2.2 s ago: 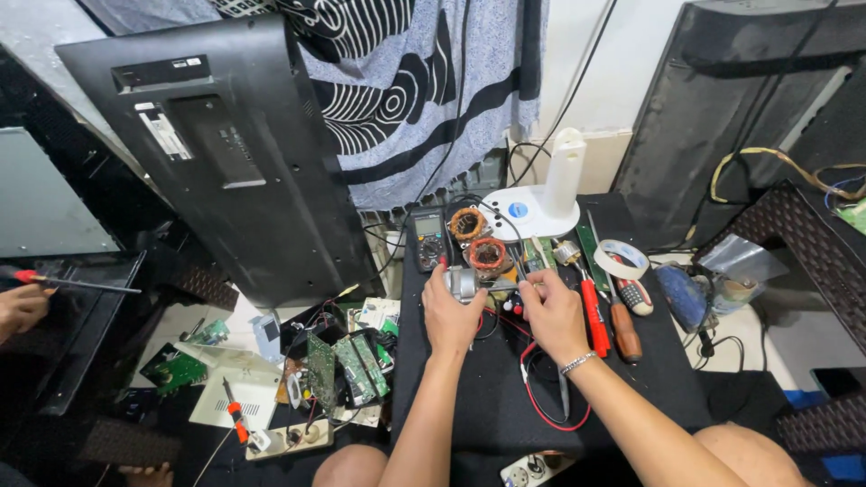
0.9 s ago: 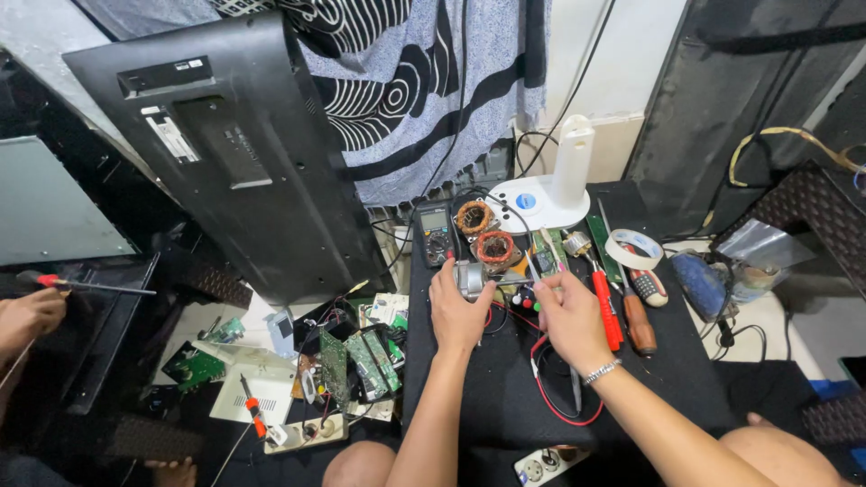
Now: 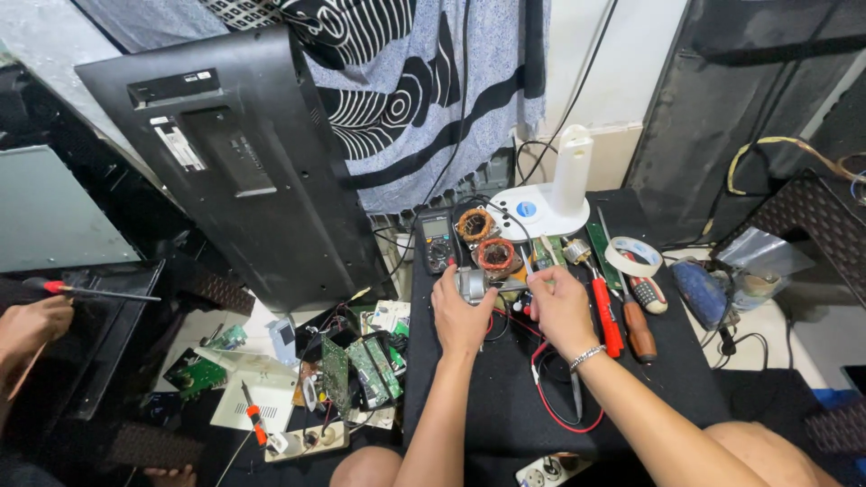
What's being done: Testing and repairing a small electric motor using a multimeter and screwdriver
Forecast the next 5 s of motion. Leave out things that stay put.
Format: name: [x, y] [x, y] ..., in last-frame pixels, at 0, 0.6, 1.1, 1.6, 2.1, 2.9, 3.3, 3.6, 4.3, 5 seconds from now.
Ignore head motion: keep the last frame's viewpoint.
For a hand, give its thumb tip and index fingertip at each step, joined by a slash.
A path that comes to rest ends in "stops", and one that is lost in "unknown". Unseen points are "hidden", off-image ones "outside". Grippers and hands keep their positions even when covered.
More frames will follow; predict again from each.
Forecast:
small silver electric motor: [471, 284] [472, 283] [471, 284] [469, 282] [467, 280] [470, 284] [475, 287] [481, 288] [488, 293] [492, 296]
thin metal file: [526, 262] [525, 264] [526, 261] [529, 264] [520, 286] [515, 287] [513, 288] [518, 284] [532, 296] [522, 300]
left hand: [496, 295]/[455, 268] [496, 292]/[457, 267] [494, 292]/[457, 267] [492, 292]/[453, 267] [486, 273]/[450, 268] [491, 296]/[449, 263] [493, 301]/[454, 263] [504, 301]/[513, 290] [507, 293]/[503, 293] [512, 297]/[507, 295]
right hand: [536, 280]/[530, 283] [534, 283]/[530, 287] [535, 283]/[531, 287] [530, 276]/[531, 279] [536, 300]/[538, 301] [533, 288]/[534, 286] [529, 280]/[536, 289] [529, 280]/[535, 288] [542, 312]/[547, 312] [526, 299]/[526, 313]

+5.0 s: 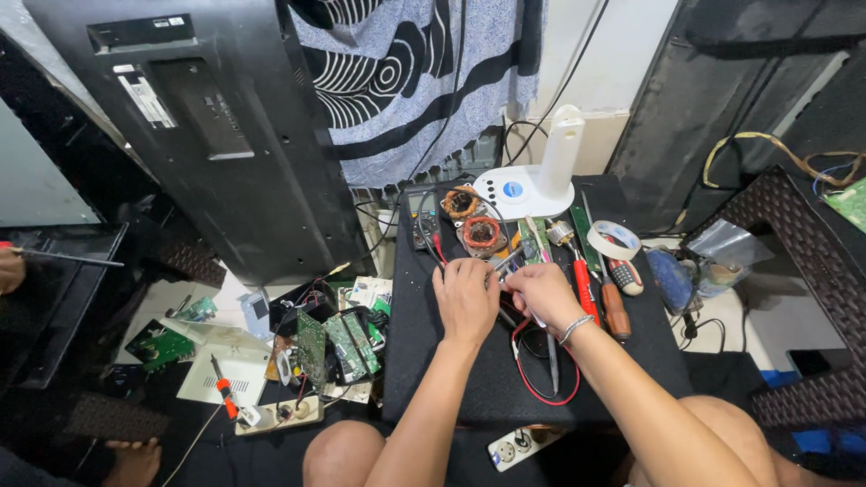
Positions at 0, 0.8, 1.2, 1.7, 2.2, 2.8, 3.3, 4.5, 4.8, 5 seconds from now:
small silver electric motor: [476, 275] [472, 283] [483, 279] [458, 260] [456, 266] [453, 264] [463, 271] [474, 281] stops
thin metal file: [505, 280] [503, 266] [524, 243] [514, 276] [510, 287] [530, 275] [530, 275] hidden hidden hidden
red utility knife: [585, 288] [585, 288] [585, 288] [585, 288] [585, 288] [580, 285] [559, 262] [533, 276] [534, 275] [509, 285]
left hand: [496, 276]/[491, 274] [486, 287]/[456, 279] [500, 302]/[465, 267] [477, 268]/[438, 255] [474, 267]/[435, 263] [473, 262]/[434, 263] [472, 262]/[442, 268] [464, 261]/[454, 270] stops
right hand: [509, 279]/[508, 292] [526, 278]/[516, 268] [543, 256]/[536, 223] [512, 295]/[518, 272] [513, 308]/[515, 321] [574, 278]/[585, 277] [571, 267]/[561, 244] [534, 277]/[527, 241] [535, 276]/[528, 239] [516, 292]/[501, 262]

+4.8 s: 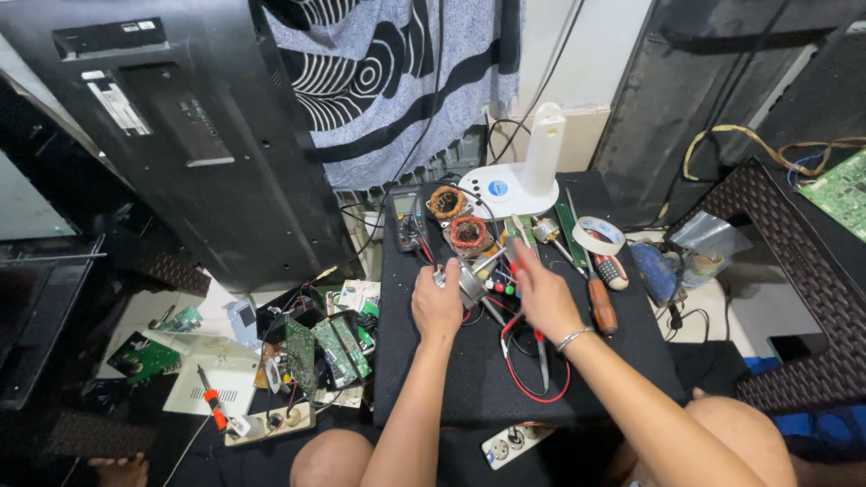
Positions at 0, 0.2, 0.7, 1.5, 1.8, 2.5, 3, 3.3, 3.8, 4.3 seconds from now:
red utility knife: [520, 277] [496, 287] [522, 263] [514, 311] [502, 290] [501, 292] [517, 277] [502, 297] [497, 303] [484, 312]
left hand: [454, 263]/[443, 272] [455, 261]/[444, 269] [465, 263]/[439, 265] [469, 279]/[444, 288] [468, 258]/[443, 264] [474, 260]/[444, 262] [451, 253]/[442, 264] [445, 254]/[441, 264] [437, 252]/[441, 264] [447, 255]/[448, 265]
right hand: [523, 277]/[514, 240] [505, 293]/[488, 264] [525, 272]/[513, 238] [514, 307]/[494, 279] [508, 287]/[495, 259] [505, 290]/[491, 263] [517, 284]/[507, 255] [500, 298]/[487, 268] [492, 299]/[484, 269] [481, 313]/[474, 281]

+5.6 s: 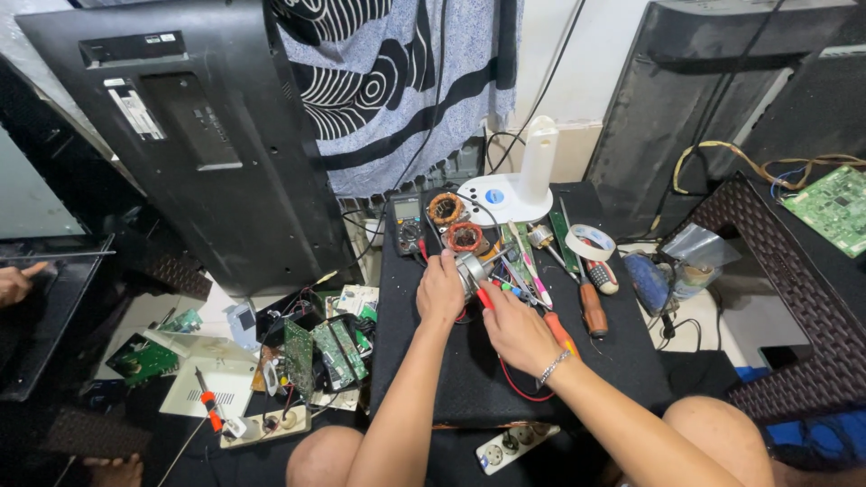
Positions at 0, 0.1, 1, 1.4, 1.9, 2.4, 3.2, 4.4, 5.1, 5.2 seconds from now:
red utility knife: [484, 298] [482, 298] [487, 295] [483, 298] [484, 298] [484, 297] [486, 297] [481, 295] [543, 266] [541, 264]
left hand: [446, 253]/[447, 264] [446, 253]/[448, 265] [448, 254]/[446, 264] [449, 253]/[448, 264] [450, 254]/[448, 264] [449, 253]/[448, 264] [451, 253]/[448, 263] [446, 252]/[445, 264] [464, 253]/[443, 261] [454, 251]/[444, 260]
right hand: [486, 311]/[478, 283] [484, 313]/[476, 284] [485, 306]/[478, 281] [484, 311]/[479, 285] [481, 309]/[478, 286] [483, 309]/[479, 285] [482, 306]/[479, 282] [477, 307]/[474, 281] [531, 277]/[531, 276] [523, 282]/[528, 286]

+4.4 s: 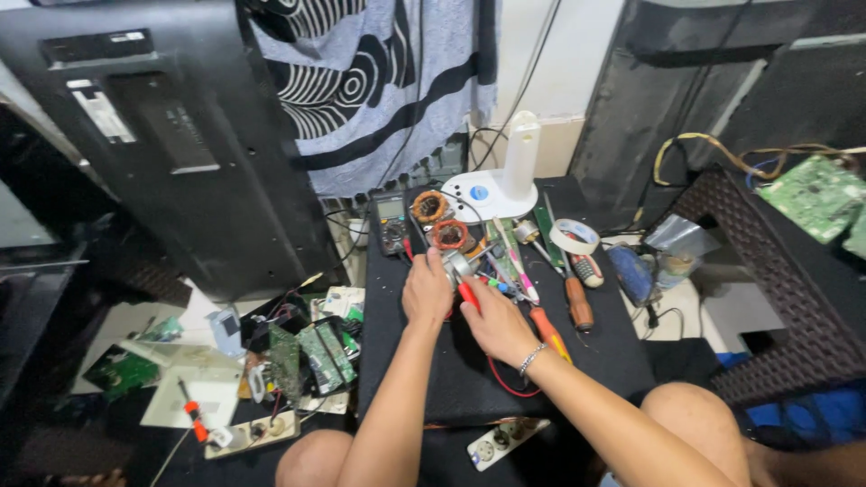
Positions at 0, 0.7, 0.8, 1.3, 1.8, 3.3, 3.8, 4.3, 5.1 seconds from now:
red utility knife: [468, 294] [530, 262] [528, 260] [530, 261] [548, 285] stops
gray metal tweezers: hidden [526, 344] [526, 344] [526, 344] [473, 290] stops
left hand: [433, 251]/[432, 262] [451, 251]/[430, 260] [441, 250]/[431, 259] stops
right hand: [465, 305]/[461, 280] [518, 273]/[518, 273] [510, 279]/[516, 283] [526, 267]/[532, 269] [483, 303]/[487, 301] [477, 304]/[475, 315] [481, 311]/[475, 323] [479, 308]/[482, 313] [479, 320]/[485, 322]

